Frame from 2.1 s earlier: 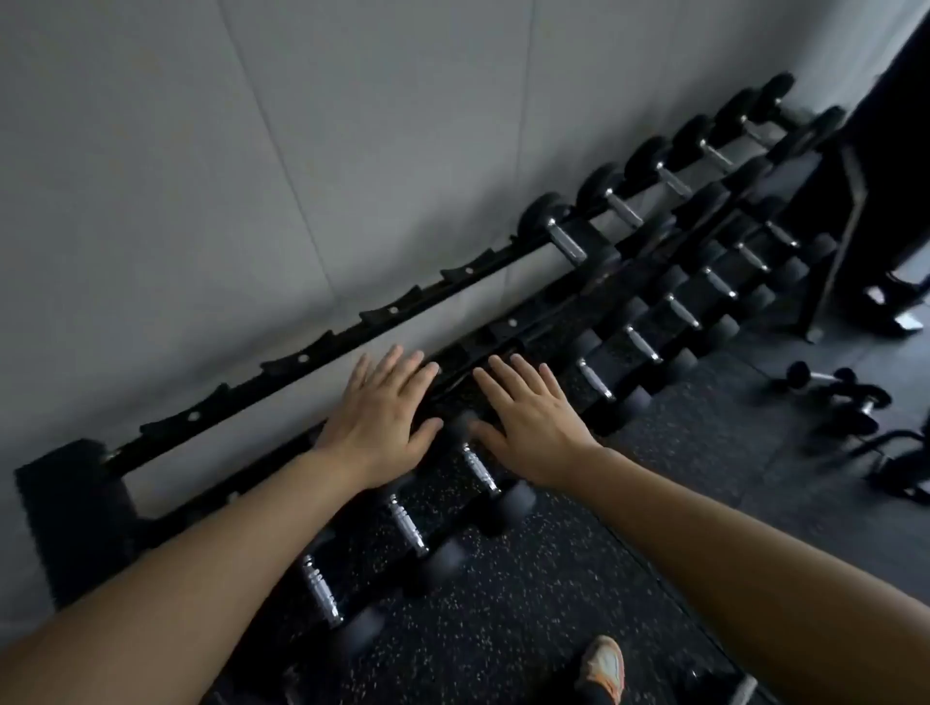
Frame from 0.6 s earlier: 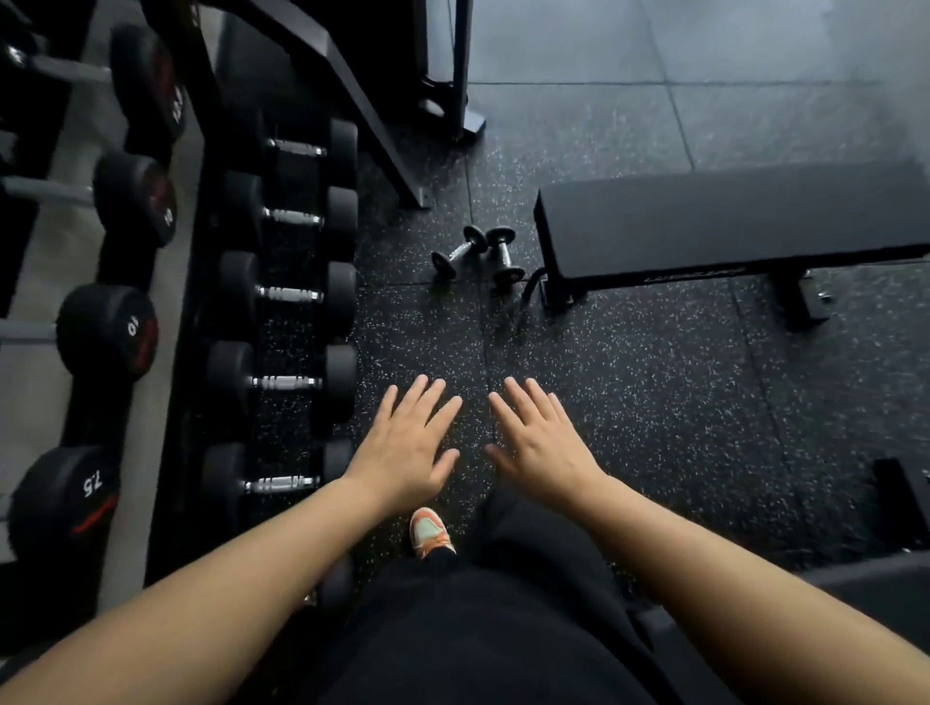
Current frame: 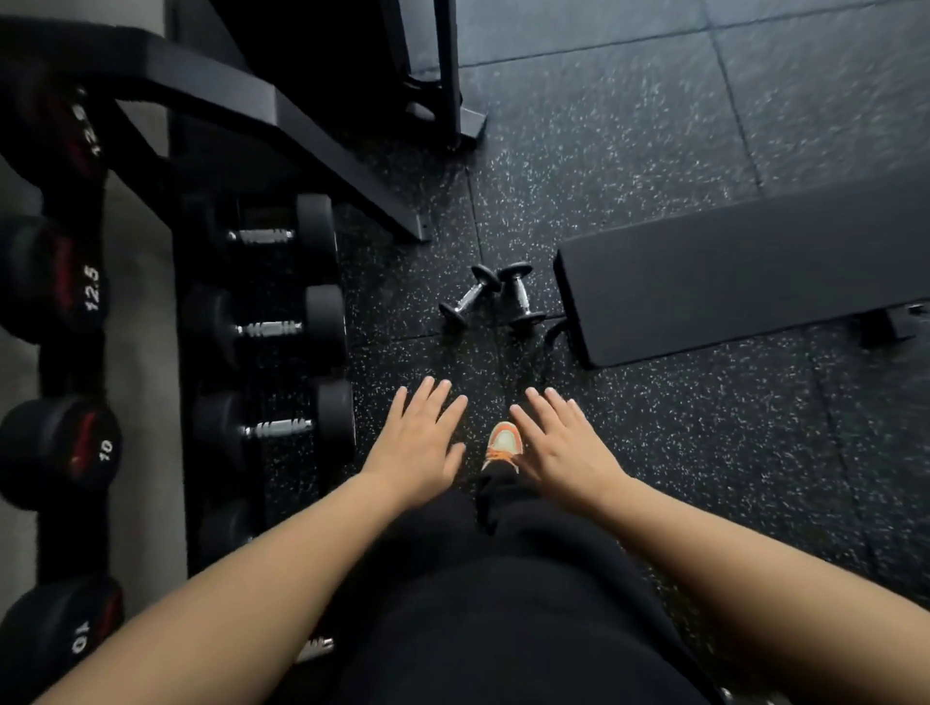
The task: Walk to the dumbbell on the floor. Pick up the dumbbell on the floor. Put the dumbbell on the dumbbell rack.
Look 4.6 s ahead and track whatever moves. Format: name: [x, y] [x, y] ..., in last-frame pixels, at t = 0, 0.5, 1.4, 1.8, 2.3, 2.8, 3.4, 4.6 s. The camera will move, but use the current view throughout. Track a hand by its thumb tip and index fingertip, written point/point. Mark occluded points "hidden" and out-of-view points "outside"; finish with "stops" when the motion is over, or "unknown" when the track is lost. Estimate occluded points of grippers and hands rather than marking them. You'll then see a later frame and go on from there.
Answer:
thin-headed black dumbbell: [471, 297] [471, 297] [472, 301] [468, 296] [464, 262] [445, 196] [371, 93] outside
thin-headed black dumbbell: [520, 295] [520, 295] [524, 298] [521, 292] [518, 265] [515, 197] [484, 29] outside
left hand: [463, 442]/[460, 391] [457, 288]/[457, 260] [490, 287]/[480, 293] [484, 278]/[475, 297] [477, 235]/[473, 258] [454, 154]/[452, 191] [358, 24]/[379, 72] outside
right hand: [514, 453]/[518, 404] [501, 299]/[515, 275] [513, 290]/[527, 297] [511, 284]/[518, 295] [510, 253]/[515, 268] [507, 180]/[510, 202] [457, 1]/[472, 46] outside

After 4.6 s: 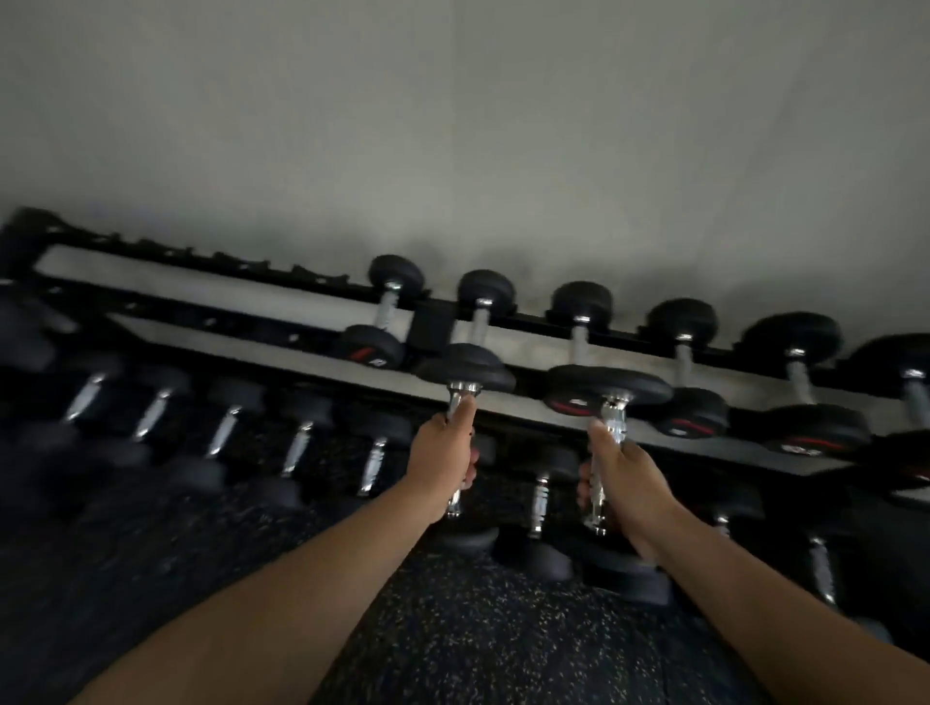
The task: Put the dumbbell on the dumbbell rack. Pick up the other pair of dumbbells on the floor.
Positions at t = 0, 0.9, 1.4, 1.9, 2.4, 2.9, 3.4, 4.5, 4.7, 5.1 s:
thin-headed black dumbbell: [459, 451] outside outside outside outside [61, 259] [65, 260] [54, 251] stops
thin-headed black dumbbell: [606, 472] [107, 332] outside outside [74, 246] [126, 255] [130, 266] [98, 266] stops
left hand: [472, 397]/[473, 436] outside outside outside [4, 219]/[14, 242] [78, 232]/[79, 248] [76, 233]/[80, 254] outside outside outside
right hand: [590, 420]/[581, 458] [60, 302]/[88, 335] outside outside [76, 217]/[75, 251] [134, 233]/[124, 259] [137, 248]/[130, 264] outside outside outside

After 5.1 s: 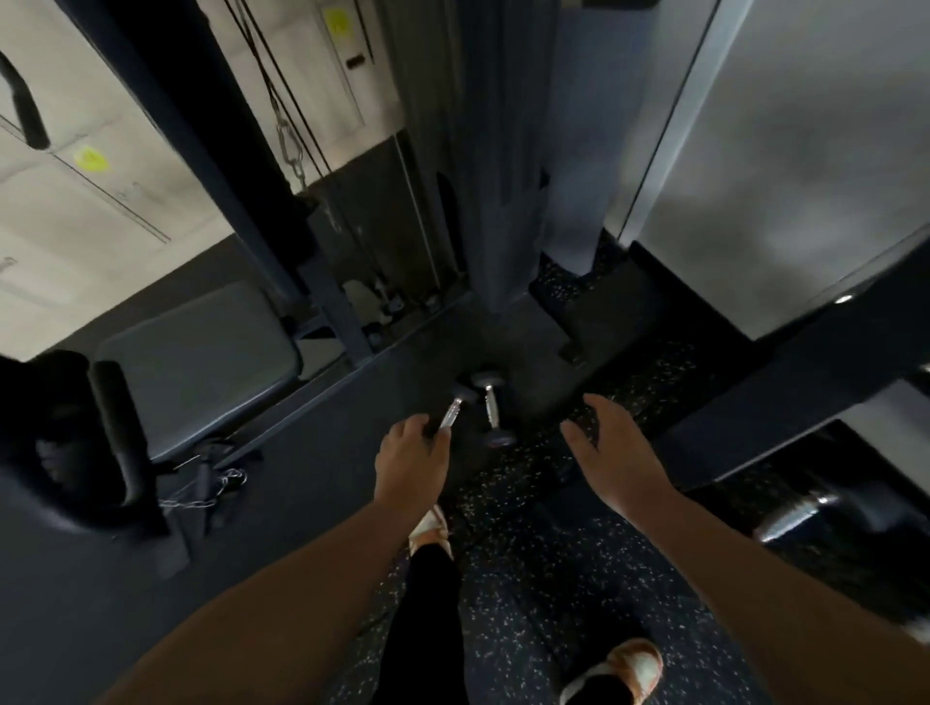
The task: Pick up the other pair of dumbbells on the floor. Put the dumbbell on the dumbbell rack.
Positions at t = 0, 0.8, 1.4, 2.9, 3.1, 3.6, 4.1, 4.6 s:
thick-headed black dumbbell: [452, 414] [452, 414] [449, 417] [485, 356] [567, 421] outside outside outside
thick-headed black dumbbell: [493, 408] [493, 408] [495, 414] [580, 434] [700, 551] outside outside outside
left hand: [443, 430]/[426, 420] [454, 406]/[442, 400] [460, 399]/[456, 414] [523, 308]/[515, 346] [625, 370]/[595, 416] outside outside outside
right hand: [564, 422]/[588, 397] [477, 407]/[493, 399] [483, 396]/[488, 400] [607, 380]/[587, 404] [763, 499]/[712, 511] outside unknown

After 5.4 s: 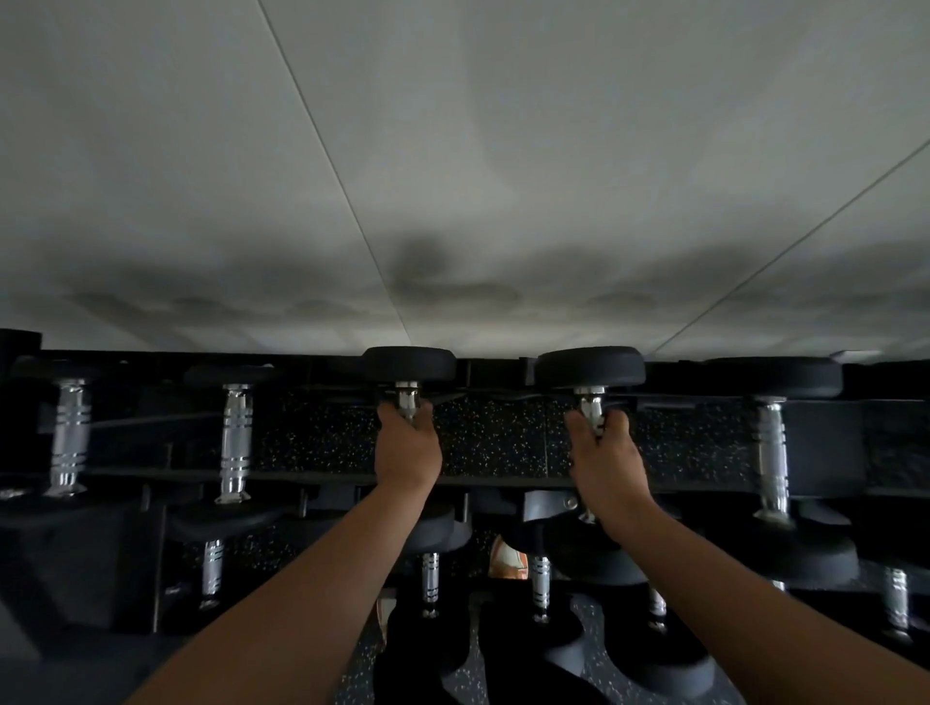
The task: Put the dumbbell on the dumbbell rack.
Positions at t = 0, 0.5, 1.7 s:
right hand: [574, 410]/[583, 425] [575, 403]/[588, 416] [557, 409]/[586, 402]

